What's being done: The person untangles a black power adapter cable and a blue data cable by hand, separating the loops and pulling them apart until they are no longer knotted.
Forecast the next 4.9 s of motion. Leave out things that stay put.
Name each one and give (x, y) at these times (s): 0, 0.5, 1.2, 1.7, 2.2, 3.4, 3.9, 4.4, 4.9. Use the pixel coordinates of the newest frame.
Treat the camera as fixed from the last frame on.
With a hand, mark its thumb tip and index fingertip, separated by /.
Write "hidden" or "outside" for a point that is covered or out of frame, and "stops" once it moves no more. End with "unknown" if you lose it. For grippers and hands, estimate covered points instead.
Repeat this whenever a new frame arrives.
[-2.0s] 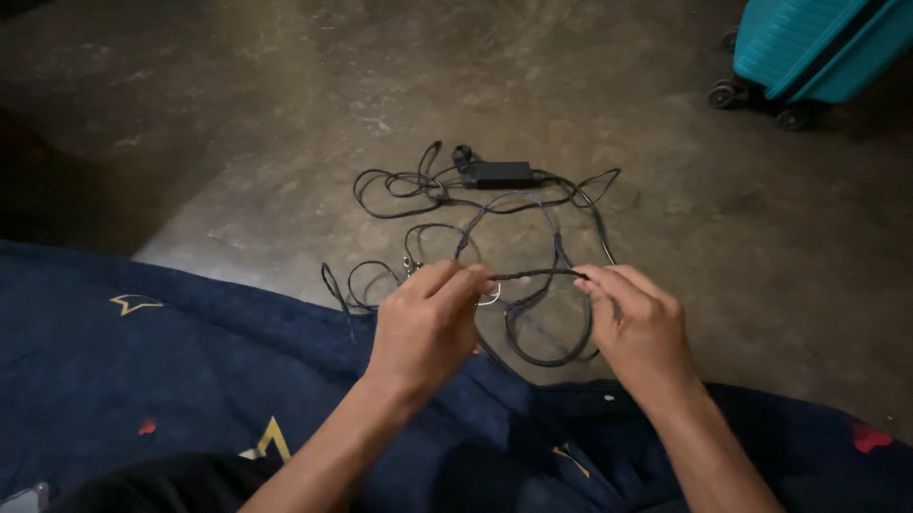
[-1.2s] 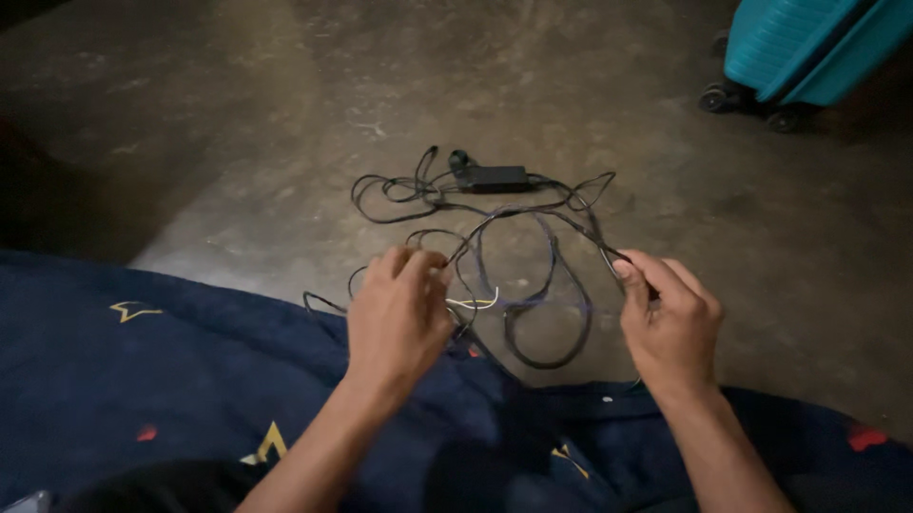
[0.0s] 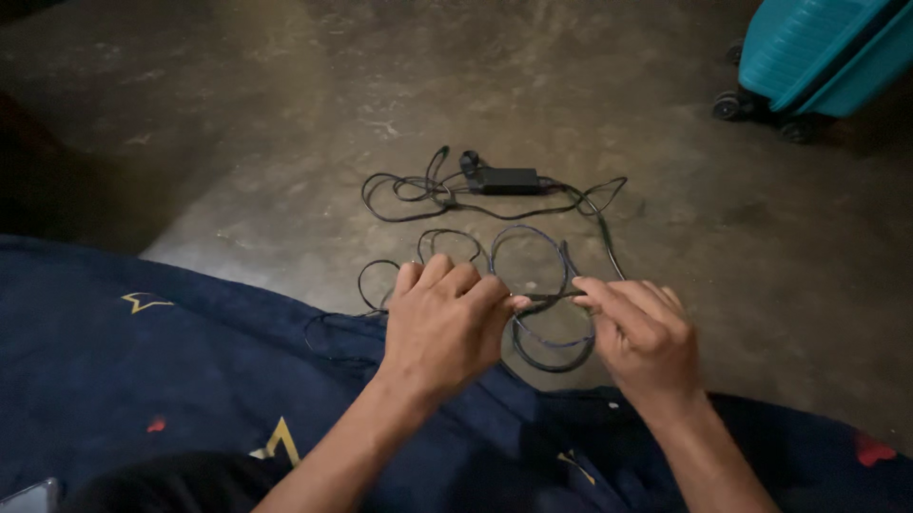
blue and black twisted cable: (542, 295) (547, 270) (563, 219) (539, 289) (543, 280) (542, 306) (543, 277) (538, 253) (537, 217)
left hand: (523, 302)/(493, 305) (487, 269)/(469, 281) (448, 261)/(433, 207) (511, 304)/(494, 294) (481, 265)/(464, 312) (523, 332)/(523, 311) (515, 286)/(508, 280) (505, 248)/(492, 255) (435, 208)/(429, 221)
right hand: (597, 297)/(580, 278) (623, 281)/(628, 267) (644, 264)/(648, 252) (589, 296)/(575, 279) (630, 285)/(606, 263) (564, 312)/(548, 289) (564, 305)/(572, 292) (568, 314)/(570, 306) (638, 245)/(634, 230)

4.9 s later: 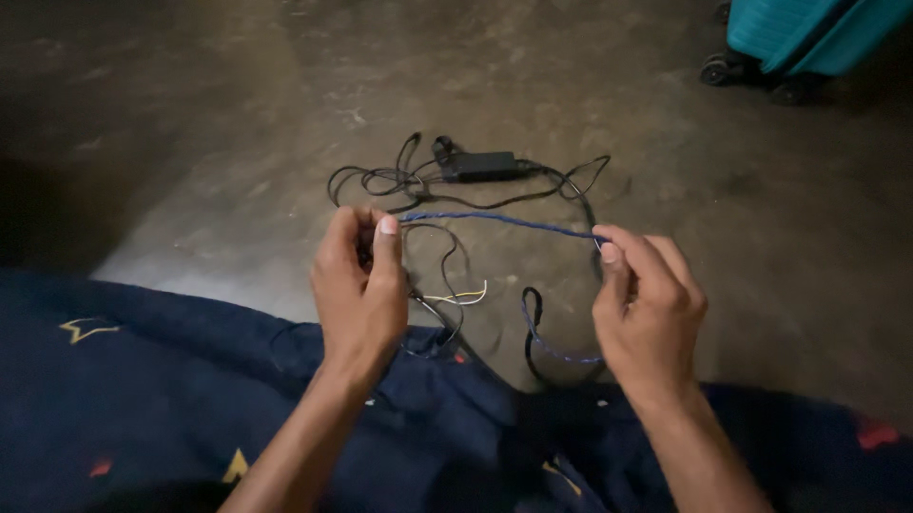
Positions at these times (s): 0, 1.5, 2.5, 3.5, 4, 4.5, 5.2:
blue and black twisted cable: (499, 219) (476, 260) (508, 289) (505, 235) (501, 335) (495, 303) (480, 321)
left hand: (388, 215)/(385, 228) (385, 254)/(378, 258) (414, 247)/(400, 304) (464, 296)/(435, 215) (503, 341)/(494, 288) (469, 304)/(421, 329) (485, 324)/(445, 341)
right hand: (608, 245)/(603, 229) (554, 275)/(551, 282) (599, 280)/(645, 316) (585, 274)/(583, 291) (502, 345)/(530, 351) (605, 264)/(637, 287) (510, 337)/(494, 297)

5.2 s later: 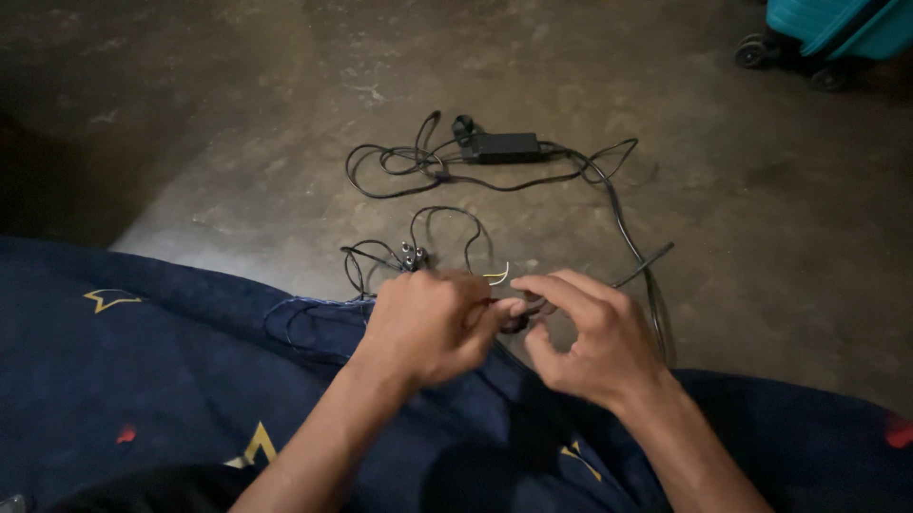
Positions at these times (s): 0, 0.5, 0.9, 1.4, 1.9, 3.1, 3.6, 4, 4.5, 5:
blue and black twisted cable: (506, 304) (498, 280) (496, 286) (510, 292) (510, 280) (519, 258) (512, 273) (518, 281) (549, 292) (565, 306)
left hand: (513, 308)/(469, 324) (478, 290)/(459, 293) (491, 300)/(476, 300) (501, 310)/(502, 298) (475, 293)/(480, 284) (491, 273)/(494, 252) (498, 282)/(492, 276) (506, 294)/(482, 311) (482, 279)/(423, 330) (463, 253)/(462, 211)
right hand: (537, 321)/(522, 280) (567, 288)/(561, 273) (521, 297)/(513, 275) (536, 294)/(523, 274) (535, 282)/(539, 253) (562, 267)/(553, 250) (528, 277)/(527, 249) (545, 277)/(535, 262) (619, 259)/(653, 305) (600, 249)/(627, 300)

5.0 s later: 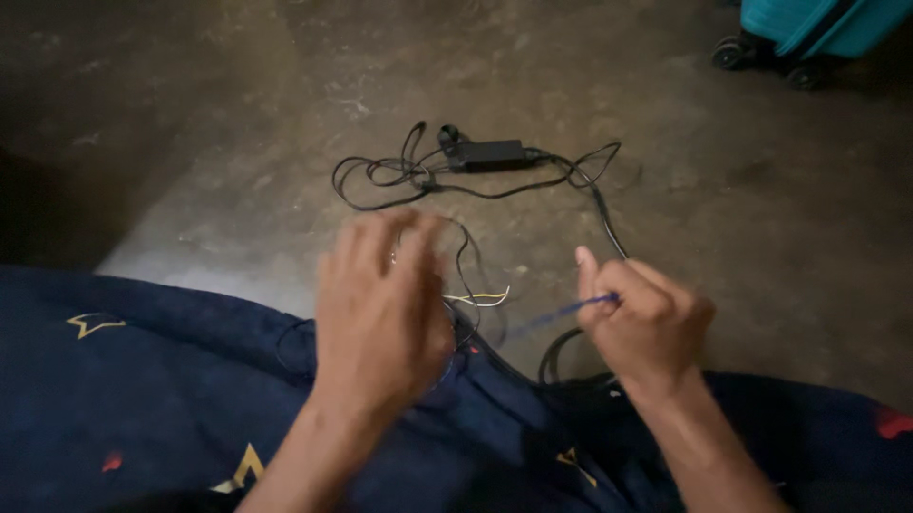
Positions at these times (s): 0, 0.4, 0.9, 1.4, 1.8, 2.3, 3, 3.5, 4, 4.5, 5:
blue and black twisted cable: (549, 315) (551, 335) (583, 340) (508, 293) (462, 264) (478, 274) (509, 299) (566, 337) (605, 339) (517, 332) (503, 315)
left hand: (441, 269)/(438, 226) (575, 349)/(544, 387) (561, 357)/(509, 403) (463, 292)/(460, 340) (392, 239)/(371, 296) (447, 271)/(434, 320) (502, 316)/(514, 333) (479, 402)/(491, 386) (560, 443)/(565, 427) (470, 363)/(498, 334) (472, 339)/(473, 324)
right hand: (581, 257)/(610, 307) (554, 277)/(584, 321) (568, 287)/(617, 327) (587, 294)/(624, 314) (636, 272)/(657, 303) (627, 295)/(673, 248) (543, 337)/(530, 281) (597, 271)/(579, 257) (619, 258)/(610, 248) (536, 322)/(509, 297) (525, 321)/(517, 295)

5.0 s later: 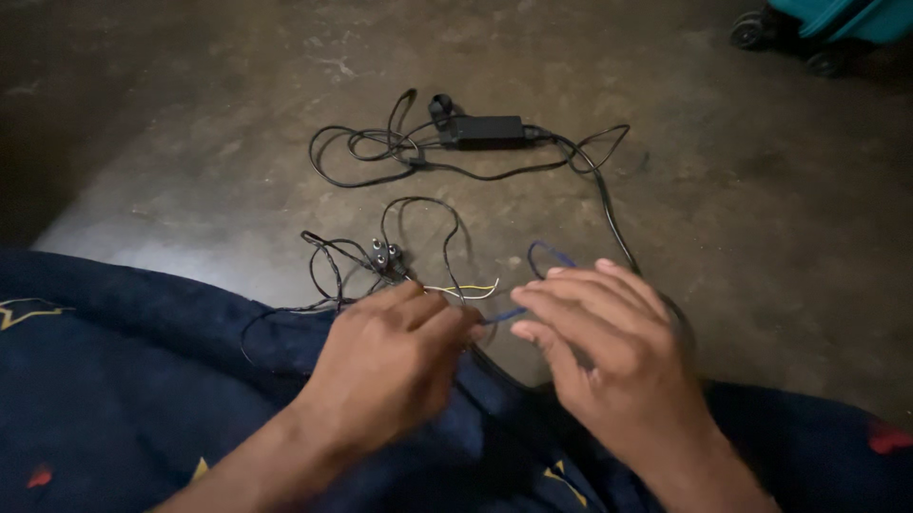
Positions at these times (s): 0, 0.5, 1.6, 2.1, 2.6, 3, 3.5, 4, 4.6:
blue and black twisted cable: (506, 315) (505, 303) (514, 309) (504, 304) (509, 307) (505, 308) (510, 304) (502, 325) (527, 286)
left hand: (469, 341)/(471, 324) (456, 315)/(453, 305) (438, 347)/(450, 333) (456, 344)/(459, 305) (429, 348)/(475, 278) (443, 352)/(481, 291) (431, 364)/(459, 308) (454, 358)/(484, 299) (450, 369)/(475, 314)
right hand: (531, 323)/(523, 294) (551, 305)/(545, 286) (568, 302)/(556, 280) (554, 308)/(543, 292) (525, 321)/(527, 278) (544, 313)/(532, 298) (554, 303)/(543, 287) (513, 332)/(512, 306) (591, 276)/(586, 251)

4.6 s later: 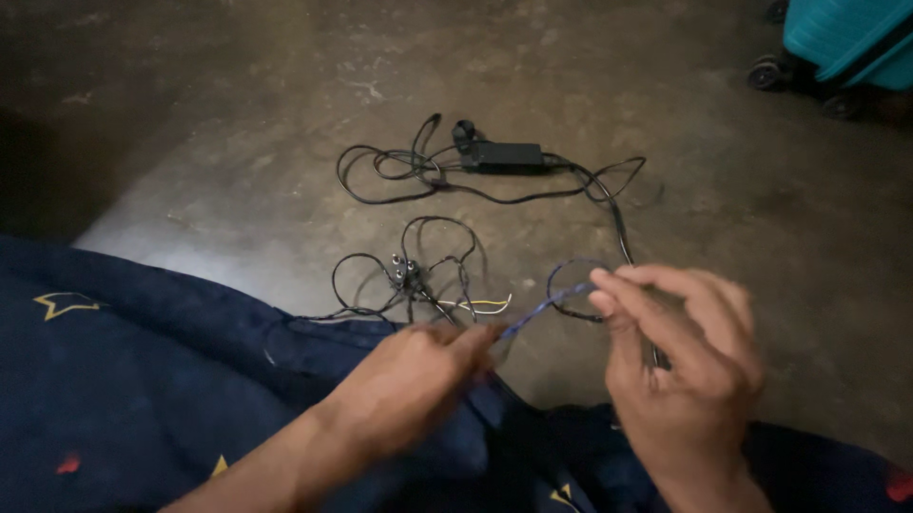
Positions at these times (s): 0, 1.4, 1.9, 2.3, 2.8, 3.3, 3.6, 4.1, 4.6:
blue and black twisted cable: (542, 306) (538, 312) (535, 322) (533, 301) (532, 299) (529, 318) (529, 315) (532, 299) (509, 304)
left hand: (463, 384)/(489, 331) (444, 364)/(496, 317) (466, 358)/(494, 321) (404, 321)/(426, 297) (439, 340)/(463, 309) (474, 364)/(462, 349) (416, 358)/(454, 330) (421, 334)/(437, 324) (461, 347)/(491, 301)
right hand: (605, 300)/(601, 275) (570, 321)/(564, 284) (547, 331)/(558, 308) (594, 307)/(607, 284) (550, 325)/(551, 283) (557, 320)/(557, 301) (562, 318)/(565, 301) (580, 304)/(582, 288) (528, 342)/(520, 303)

